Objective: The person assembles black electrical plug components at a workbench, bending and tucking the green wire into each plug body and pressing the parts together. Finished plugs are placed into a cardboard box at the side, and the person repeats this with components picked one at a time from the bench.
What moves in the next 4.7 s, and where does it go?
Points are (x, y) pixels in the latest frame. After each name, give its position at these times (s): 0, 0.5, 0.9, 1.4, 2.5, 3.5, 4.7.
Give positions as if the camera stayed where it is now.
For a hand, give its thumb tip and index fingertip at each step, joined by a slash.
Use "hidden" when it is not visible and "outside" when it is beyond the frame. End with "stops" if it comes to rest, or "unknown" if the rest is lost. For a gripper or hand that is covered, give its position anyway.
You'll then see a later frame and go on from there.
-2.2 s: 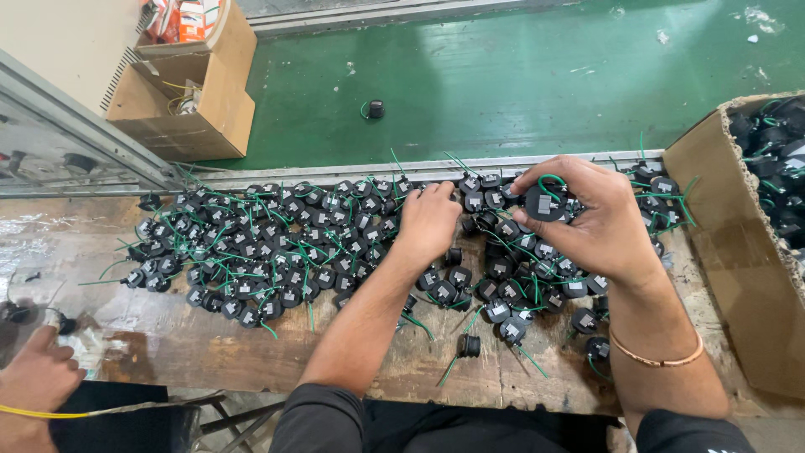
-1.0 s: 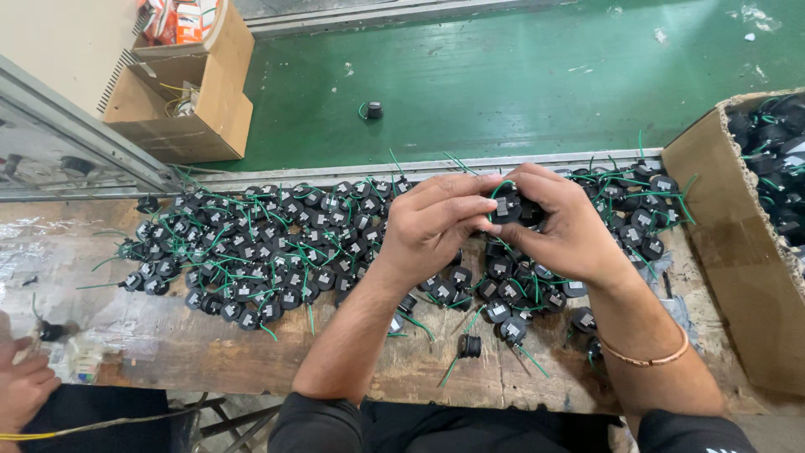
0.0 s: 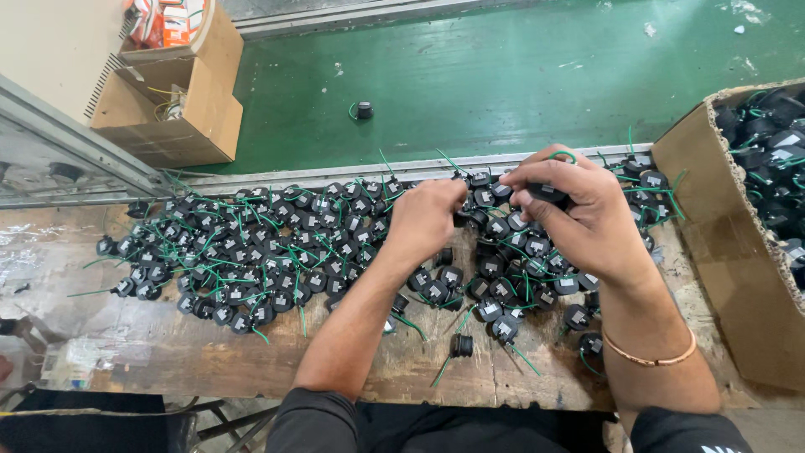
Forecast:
black plug with green wire: (548, 191) hidden hidden hidden (578, 178) hidden hidden
black plug with green wire: (460, 215) (476, 231) (480, 237) (472, 238) (626, 176) (481, 262) (593, 205)
black plug with green wire: hidden hidden hidden hidden hidden (450, 257) (559, 182)
left hand: (451, 205)/(459, 200) (471, 203)/(476, 198) (475, 217)/(481, 210) (479, 206)/(458, 202) (476, 293)/(477, 263) (456, 223)/(472, 212) (417, 214)/(417, 210)
right hand: (520, 195)/(507, 176) (462, 260)/(451, 187) (467, 270)/(464, 218) (473, 256)/(475, 217) (588, 198)/(603, 166) (444, 290)/(441, 239) (537, 211)/(542, 170)

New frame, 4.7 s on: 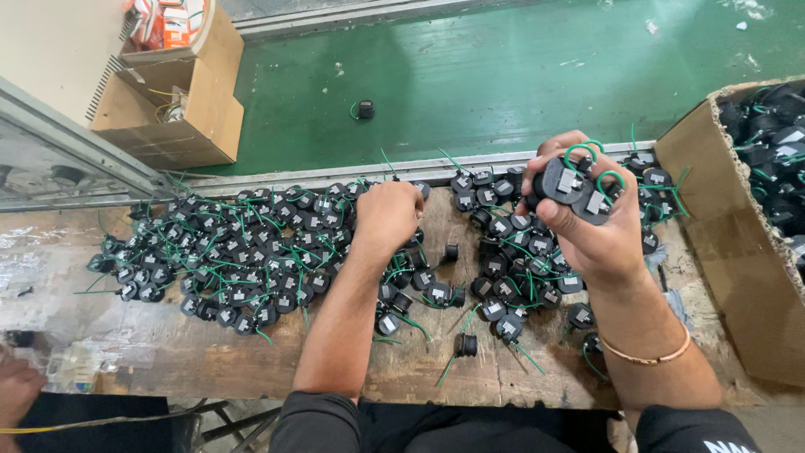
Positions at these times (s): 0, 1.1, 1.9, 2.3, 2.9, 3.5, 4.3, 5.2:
black plug with green wire: (596, 204) (527, 220) (530, 238) (532, 238) (532, 237) (533, 237) (533, 237) (683, 119)
black plug with green wire: (562, 181) (496, 198) (504, 208) (504, 208) (503, 210) (504, 208) (504, 209) (645, 122)
black plug with green wire: hidden (467, 231) (470, 235) (471, 236) (471, 236) (472, 234) (472, 234) (616, 160)
left hand: (419, 213)/(419, 209) (439, 204)/(441, 194) (478, 217)/(446, 206) (480, 220)/(451, 207) (480, 219)/(454, 210) (480, 217)/(456, 209) (481, 219)/(457, 208) (429, 236)/(421, 214)
right hand: (540, 211)/(545, 170) (490, 240)/(472, 193) (478, 251)/(483, 198) (480, 252)/(482, 201) (481, 252)/(481, 202) (481, 252)/(482, 198) (481, 252)/(481, 201) (670, 133)/(674, 114)

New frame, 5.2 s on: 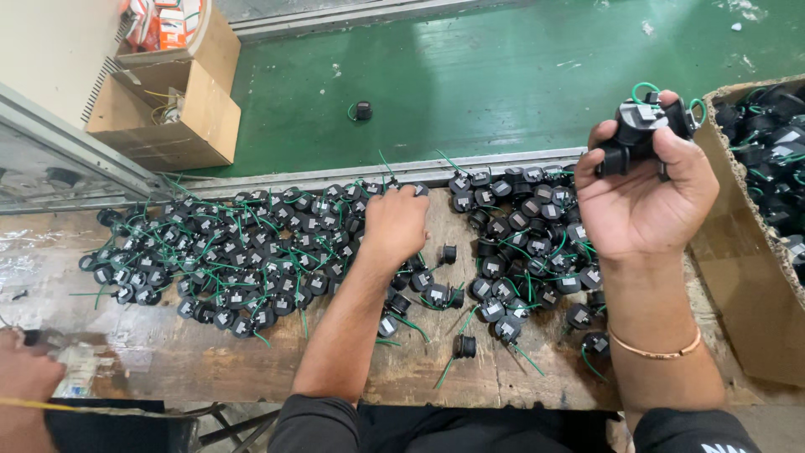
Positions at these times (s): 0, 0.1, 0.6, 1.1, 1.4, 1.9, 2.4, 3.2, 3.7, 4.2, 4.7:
black plug with green wire: (679, 120) (678, 121) (663, 122) (672, 120) (677, 118) (676, 119) (677, 120) (675, 120) stops
black plug with green wire: (642, 122) (638, 125) (624, 126) (633, 124) (638, 123) (636, 124) (637, 126) (636, 127) stops
left hand: (427, 237)/(419, 214) (429, 238)/(419, 217) (437, 242)/(426, 219) (439, 248)/(433, 221) (441, 249)/(435, 220) (443, 252)/(443, 221) stops
right hand: (667, 133)/(670, 114) (665, 137)/(670, 115) (651, 139)/(655, 113) unknown

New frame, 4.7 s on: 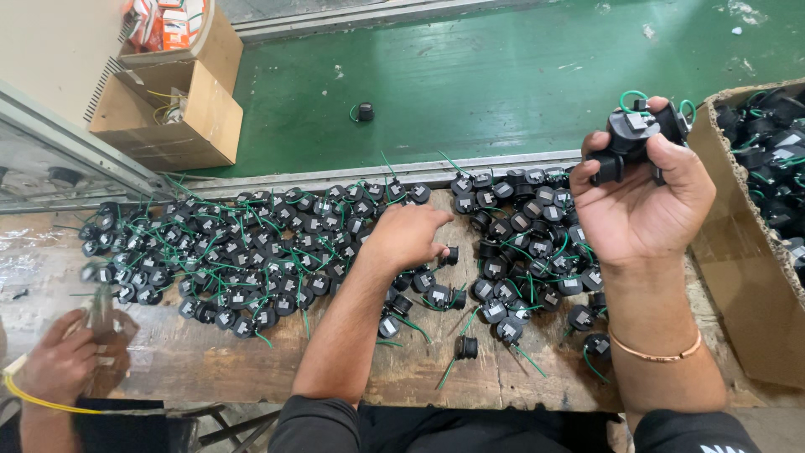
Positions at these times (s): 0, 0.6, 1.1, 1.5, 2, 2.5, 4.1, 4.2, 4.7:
black plug with green wire: (672, 123) (674, 124) (679, 124) (669, 126) (553, 153) (540, 202) hidden hidden hidden
black plug with green wire: (633, 130) (635, 130) (640, 129) (630, 131) (518, 153) (504, 170) hidden hidden hidden
black plug with green wire: (606, 167) (608, 168) (612, 167) (603, 168) (509, 185) hidden hidden hidden hidden
black plug with green wire: hidden hidden hidden hidden (478, 203) (486, 202) outside outside hidden
left hand: (446, 254)/(448, 219) (444, 248)/(441, 216) (423, 232)/(420, 211) (399, 203)/(395, 200) (435, 179)/(434, 174) (434, 184)/(445, 165) (420, 256)/(419, 219) (417, 258)/(416, 223) (409, 258)/(400, 249)
right hand: (660, 143)/(661, 121) (663, 143)/(664, 122) (665, 150)/(670, 122) (656, 143)/(659, 117) (538, 169)/(545, 137) (507, 202)/(526, 153) outside outside outside

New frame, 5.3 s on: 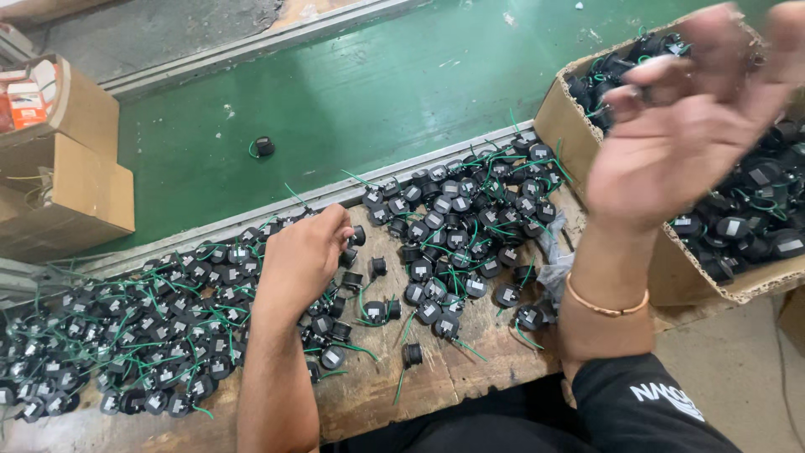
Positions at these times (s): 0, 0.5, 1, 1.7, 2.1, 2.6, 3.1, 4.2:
black plug with green wire: (355, 235) (368, 264) (387, 247) (428, 190) (433, 189) (421, 215) (449, 195) hidden
black plug with green wire: hidden hidden hidden hidden (337, 222) (390, 221) (423, 202) hidden
left hand: (346, 229)/(339, 229) (334, 228)/(327, 223) (387, 231)/(358, 224) (335, 235)/(341, 227) (339, 218)/(345, 207) (366, 223)/(371, 205) (343, 264)/(315, 244) (360, 284)/(333, 253)
right hand: (680, 114)/(731, 48) (365, 295)/(346, 263) (390, 263)/(376, 233) (408, 204)/(385, 177) (410, 214)/(390, 176) (397, 244)/(379, 208) (414, 225)/(408, 189) (431, 403)/(405, 404)

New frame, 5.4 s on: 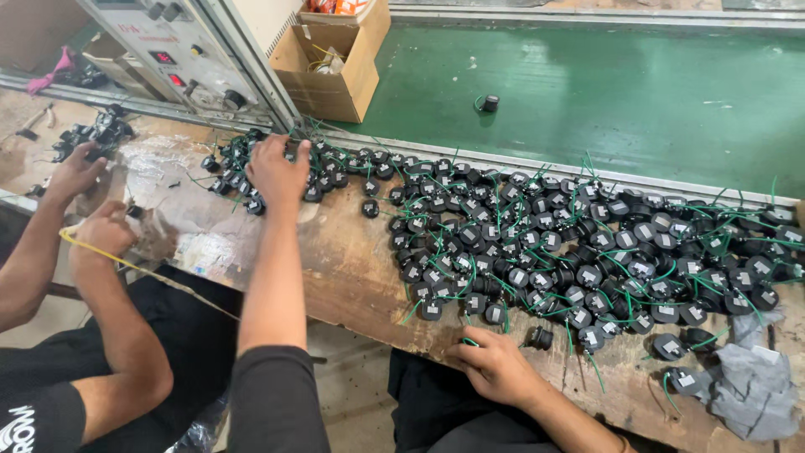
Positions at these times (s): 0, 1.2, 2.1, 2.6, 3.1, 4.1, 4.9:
pile of black plugs with green wires: (459, 233) (418, 217) stops
black plug with green wire: hidden hidden (538, 280) (540, 320) (602, 332) (563, 365) (622, 363)
black plug with green wire: hidden hidden hidden hidden hidden (541, 345) (604, 332)
left hand: (311, 124)/(283, 116) (454, 262)/(449, 244) (517, 253)/(521, 250) (544, 307)/(528, 289) (534, 264)/(539, 253) (544, 325)/(551, 319) (520, 240)/(526, 230)
right hand: (465, 365)/(450, 354) (502, 383)/(501, 375) (539, 329)/(559, 278) (537, 333)/(548, 305) (558, 320)/(578, 316) (530, 361)/(543, 327) (591, 347)/(592, 309)

